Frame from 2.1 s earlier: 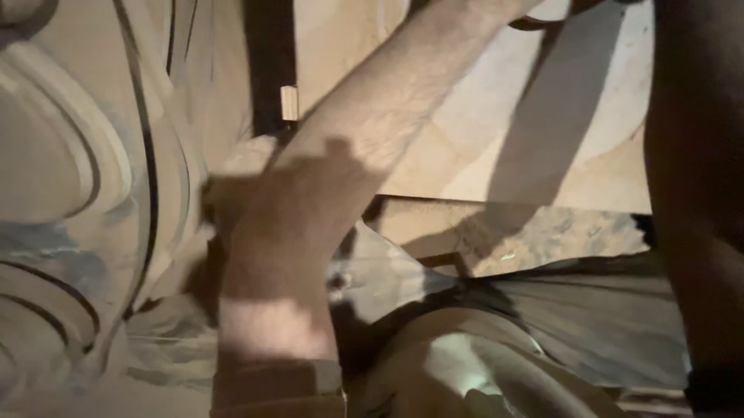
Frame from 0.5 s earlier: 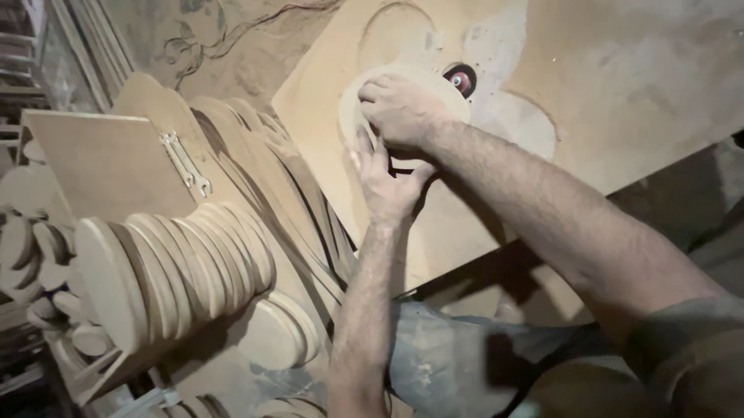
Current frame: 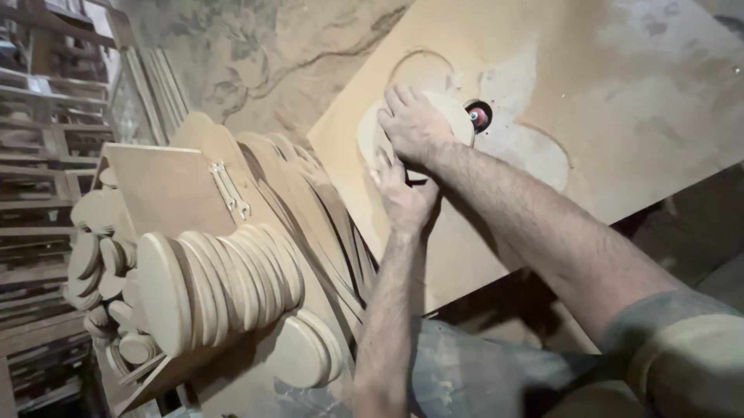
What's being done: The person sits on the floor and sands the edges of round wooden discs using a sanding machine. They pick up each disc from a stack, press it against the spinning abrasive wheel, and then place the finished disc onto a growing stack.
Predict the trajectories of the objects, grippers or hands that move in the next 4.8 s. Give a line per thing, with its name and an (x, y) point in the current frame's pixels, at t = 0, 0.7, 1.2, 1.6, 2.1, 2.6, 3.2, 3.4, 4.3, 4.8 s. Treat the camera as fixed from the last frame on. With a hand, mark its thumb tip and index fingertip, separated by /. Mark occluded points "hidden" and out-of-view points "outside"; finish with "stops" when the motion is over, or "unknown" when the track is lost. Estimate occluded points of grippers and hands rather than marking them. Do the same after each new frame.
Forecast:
plain oval wooden disc: (416, 134) (426, 143) (428, 148) (429, 148) (433, 145) (432, 154) (432, 152) (431, 155) (409, 154) (426, 246)
left hand: (439, 176)/(406, 148) (441, 178)/(417, 167) (421, 198)/(386, 172) (435, 197)/(396, 179) (430, 197)/(417, 189) (462, 215)/(454, 201) (437, 207)/(429, 194) (425, 207)/(418, 195) (400, 213)/(392, 203) (379, 205)/(375, 202)
right hand: (393, 136)/(392, 119) (398, 131)/(399, 117) (396, 156)/(394, 144) (399, 167)/(401, 165) (386, 158)/(396, 144) (404, 179)/(395, 142) (406, 142)/(416, 115) (387, 143)/(412, 104) (403, 203)/(372, 170) (466, 290)/(419, 254)

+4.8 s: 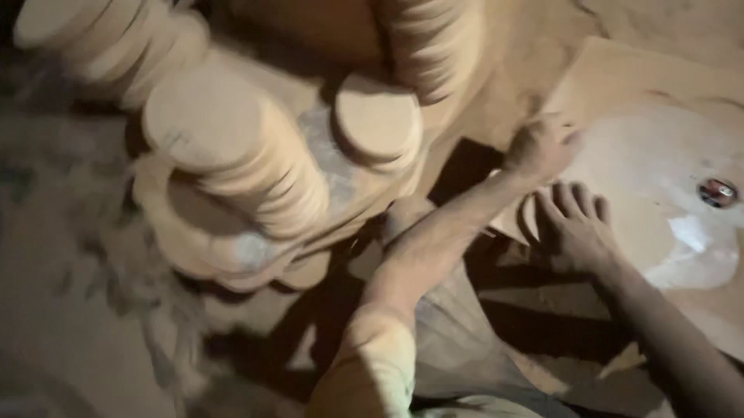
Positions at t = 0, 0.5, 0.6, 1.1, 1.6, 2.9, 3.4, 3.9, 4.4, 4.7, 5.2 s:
plain oval wooden disc: (572, 200) (606, 208) (619, 193) (502, 158) (372, 120) (392, 131) stops
oval wooden disc with printed logo: (203, 118) (203, 118) (203, 118) (203, 118) (203, 118) (203, 118) (231, 110) (256, 119) (554, 199) (651, 221) (659, 238)
left hand: (578, 134)/(572, 129) (547, 147)/(532, 152) (547, 160)/(550, 163) (448, 178)/(447, 155) (346, 132)/(335, 124) (278, 201)/(205, 169) (290, 172)/(229, 142) (277, 158)/(260, 140) (538, 131)/(542, 114) (620, 174)/(623, 136) (614, 224)/(643, 151)
right hand: (529, 254)/(537, 197) (662, 208)/(665, 181) (720, 177)/(710, 146) (636, 197)/(618, 173) (655, 280)/(639, 270) (584, 286)/(591, 270) unknown

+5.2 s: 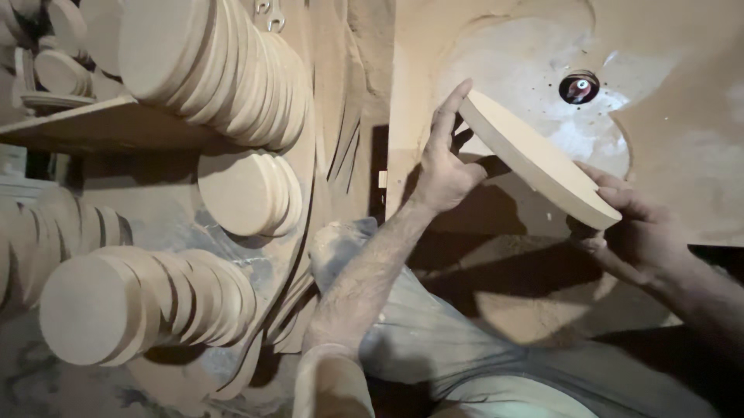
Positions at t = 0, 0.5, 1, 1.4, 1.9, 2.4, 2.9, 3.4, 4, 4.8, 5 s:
oval wooden disc with printed logo: (538, 159) (532, 176) (531, 176) (522, 163) (507, 173) (503, 168) (504, 167) (498, 158) (492, 141) (529, 147) (521, 139)
left hand: (492, 168)/(467, 88) (465, 133)/(461, 121) (459, 146)/(458, 129) (490, 224)/(506, 144) (474, 227)/(501, 143) (479, 218)/(506, 130) (489, 217)/(506, 127) (500, 212)/(491, 123) (513, 199)/(475, 121) (529, 203)/(496, 118) (534, 196)/(484, 120)
right hand: (610, 195)/(565, 167) (639, 165)/(548, 181) (599, 181)/(565, 187) (551, 194)/(554, 198) (530, 243)/(548, 174) (524, 243)/(554, 177) (535, 243)/(559, 174) (558, 217)/(560, 166) (588, 188)/(558, 143) (577, 215)/(558, 170) (585, 208)/(558, 148)

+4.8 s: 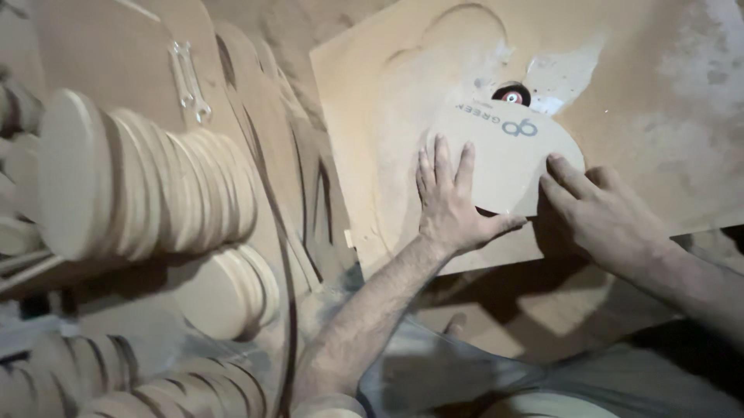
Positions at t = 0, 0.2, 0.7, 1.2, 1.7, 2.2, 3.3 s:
oval wooden disc with printed logo: (508, 157) (495, 152) (503, 145) (489, 150) (498, 152) (509, 153) (467, 151)
left hand: (520, 221)/(464, 144) (524, 213)/(453, 147) (476, 212)/(477, 123) (478, 206)/(464, 124) (479, 205)/(474, 134) (475, 205)/(463, 132) (492, 209)/(448, 162)
right hand: (574, 222)/(542, 180) (581, 213)/(535, 158) (579, 202)/(536, 151) (572, 195)/(525, 151) (471, 139)/(470, 125) (463, 127)/(467, 109) (436, 127)/(440, 114)

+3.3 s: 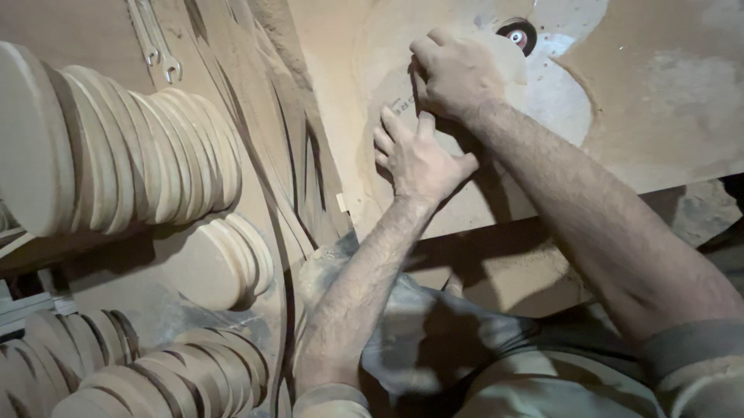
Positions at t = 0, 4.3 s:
oval wooden disc with printed logo: (448, 99) (459, 72)
left hand: (471, 161)/(428, 111) (485, 145)/(452, 95)
right hand: (416, 72)/(421, 58) (432, 33)/(435, 26)

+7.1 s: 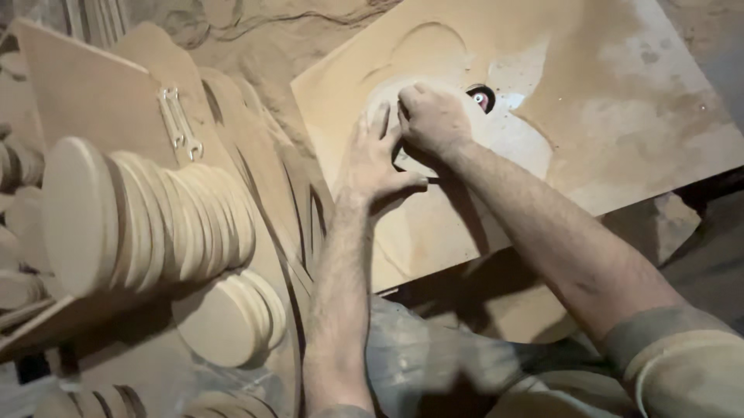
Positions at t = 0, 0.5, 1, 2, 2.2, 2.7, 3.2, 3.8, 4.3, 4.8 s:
oval wooden disc with printed logo: (418, 128) (435, 126) (433, 136) (431, 145) (428, 153) (436, 150) (427, 137) (431, 133) (429, 167) (433, 156)
left hand: (423, 184)/(406, 118) (427, 179)/(405, 98) (459, 182)/(407, 138) (447, 190)/(410, 140) (448, 198)/(410, 142) (452, 201)/(422, 146) (458, 185)/(421, 151) (467, 180)/(419, 132) (445, 206)/(413, 165) (416, 221)/(404, 146)
right hand: (401, 106)/(407, 107) (398, 111)/(399, 106) (394, 118)/(397, 113) (411, 138)/(418, 127) (411, 143)/(417, 131) (407, 136)/(408, 131) (402, 122)/(405, 118) (409, 112)/(411, 110) (418, 145)/(416, 134) (414, 134)/(414, 124)

